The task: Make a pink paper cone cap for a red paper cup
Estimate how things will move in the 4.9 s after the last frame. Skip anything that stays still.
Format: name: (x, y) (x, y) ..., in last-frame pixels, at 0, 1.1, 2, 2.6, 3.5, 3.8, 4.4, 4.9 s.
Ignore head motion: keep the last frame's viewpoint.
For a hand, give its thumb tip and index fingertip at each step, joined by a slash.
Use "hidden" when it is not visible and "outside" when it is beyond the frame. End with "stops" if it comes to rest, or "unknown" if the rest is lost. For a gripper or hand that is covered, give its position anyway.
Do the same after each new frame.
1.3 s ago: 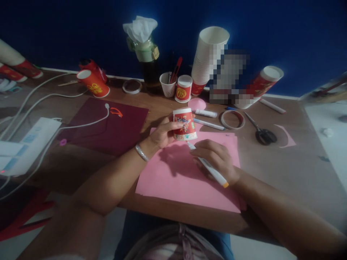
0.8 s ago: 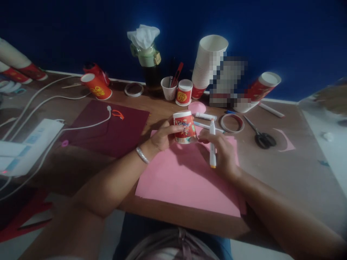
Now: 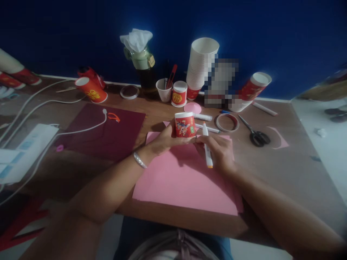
red paper cup: (185, 126) (188, 129) (183, 132) (178, 131) (182, 152) stops
white marker with orange end: (207, 147) (214, 138) (199, 141) (212, 143) (219, 128) (218, 127) (215, 127) (211, 129)
orange marker cap: hidden hidden hidden hidden (186, 129) (186, 129) (179, 132) (185, 125)
left hand: (191, 140)/(192, 123) (185, 131)/(190, 126) (196, 144)/(190, 125) (193, 138)/(182, 120) (188, 129)/(187, 128) (183, 126)/(187, 127) (177, 130)/(185, 134) (185, 127)/(185, 125)
right hand: (200, 142)/(195, 143) (206, 135)/(205, 134) (192, 144)/(195, 130) (213, 142)/(204, 136) (213, 124)/(212, 127) (211, 124)/(211, 126) (208, 128)/(206, 127) (206, 130)/(203, 129)

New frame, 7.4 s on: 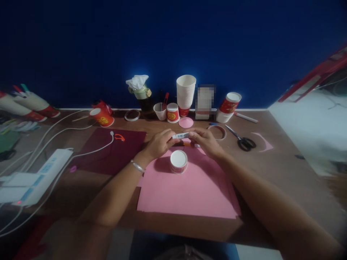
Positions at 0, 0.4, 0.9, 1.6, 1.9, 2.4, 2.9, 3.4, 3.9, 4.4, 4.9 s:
white glue stick: (181, 136) (165, 121) (171, 132) (175, 122) (192, 126) (178, 131) (179, 135) (180, 135) stops
clear glue stick cap: (190, 134) (210, 120) hidden hidden hidden hidden hidden hidden hidden hidden hidden
left hand: (180, 140)/(175, 141) (161, 126)/(162, 132) (172, 137)/(173, 135) (175, 129)/(178, 131) (187, 135)/(186, 129) (181, 131)/(180, 129) (185, 137)/(183, 133) (185, 137)/(184, 134) (187, 138)/(185, 135) stops
right hand: (186, 133)/(183, 135) (209, 118)/(202, 118) (183, 145)/(183, 144) (184, 144)/(180, 134) (185, 131)/(184, 132) (185, 137)/(184, 137) (191, 134)/(190, 147) (192, 133)/(192, 149) (191, 134)/(190, 149) (186, 140)/(185, 136) (187, 140)/(187, 142)

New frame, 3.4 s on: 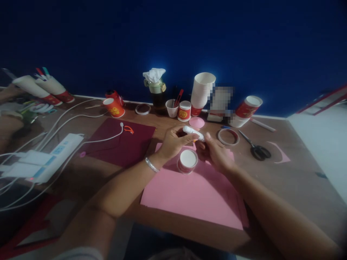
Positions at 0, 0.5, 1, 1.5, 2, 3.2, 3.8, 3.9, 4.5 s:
white glue stick: (194, 133) (194, 134) (197, 133) (195, 135) (214, 138) (204, 142) (212, 153) (212, 156) (212, 152)
left hand: (201, 135)/(198, 132) (202, 137)/(199, 134) (203, 137)/(198, 134) (202, 139)/(199, 133) (194, 176)/(196, 151) (194, 174)/(192, 149) stops
right hand: (207, 132)/(204, 149) (206, 133)/(201, 149) (201, 139)/(199, 135) (202, 139)/(200, 142) (217, 132)/(217, 132) (194, 146)/(197, 146) (201, 154)/(203, 154) (200, 157)/(204, 157) (198, 155)/(203, 153)

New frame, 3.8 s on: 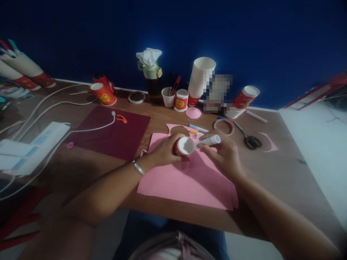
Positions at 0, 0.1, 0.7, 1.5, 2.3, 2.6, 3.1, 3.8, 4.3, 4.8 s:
white glue stick: (209, 142) (209, 144) (210, 141) (192, 138) (208, 154) (208, 144) (197, 148) (197, 134) (203, 137) (209, 127)
left hand: (191, 163)/(187, 140) (191, 163)/(187, 139) (190, 161)/(186, 140) (191, 160)/(189, 138) (192, 162)/(188, 138) (194, 161)/(191, 136) (191, 160)/(189, 143) (192, 163)/(190, 142) (192, 163)/(191, 141) (191, 156)/(189, 134)
right hand: (198, 143)/(200, 143) (197, 146)/(201, 146) (196, 144)/(200, 142) (183, 141)/(186, 142) (197, 155)/(200, 152) (202, 146)/(202, 143) (189, 152)/(189, 148) (190, 137)/(191, 136) (193, 142)/(196, 138) (202, 128)/(206, 126)

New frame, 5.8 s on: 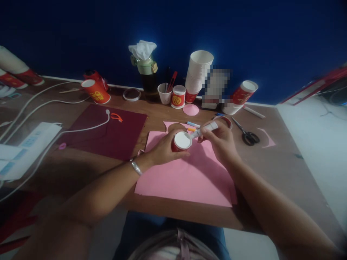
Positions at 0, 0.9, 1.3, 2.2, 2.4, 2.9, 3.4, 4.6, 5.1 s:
white glue stick: (205, 129) (203, 128) (205, 128) (198, 123) (202, 124) (196, 160) (190, 163) (190, 162) (197, 141)
right hand: (200, 128)/(203, 132) (194, 128)/(199, 129) (196, 128)/(201, 130) (189, 125)/(197, 128) (193, 123)/(200, 126) (189, 162)/(190, 155) (189, 163)/(186, 159) (186, 162)/(185, 157) (205, 139)/(201, 138)

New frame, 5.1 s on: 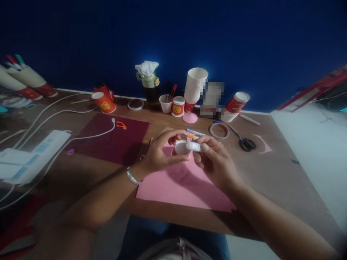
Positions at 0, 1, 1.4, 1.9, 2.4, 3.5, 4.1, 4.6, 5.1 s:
white glue stick: (194, 147) (187, 147) (188, 146) (187, 145) (188, 146) (209, 125) (204, 128) (201, 127) (193, 130)
clear glue stick cap: hidden hidden hidden hidden hidden hidden (184, 119) (174, 122) (181, 127)
left hand: (190, 161)/(187, 132) (188, 151)/(184, 145) (187, 149)/(185, 144) (185, 148)/(184, 143) (186, 150)/(184, 143) (196, 142)/(195, 140) (188, 124)/(187, 120) (184, 126)/(180, 122) (193, 132)/(191, 129)
right hand: (201, 144)/(198, 143) (201, 150)/(196, 148) (197, 155)/(205, 152) (196, 154)/(201, 151) (196, 151)/(196, 148) (214, 128)/(212, 128) (208, 131)/(209, 131) (205, 131)/(204, 131) (198, 133)/(198, 133)

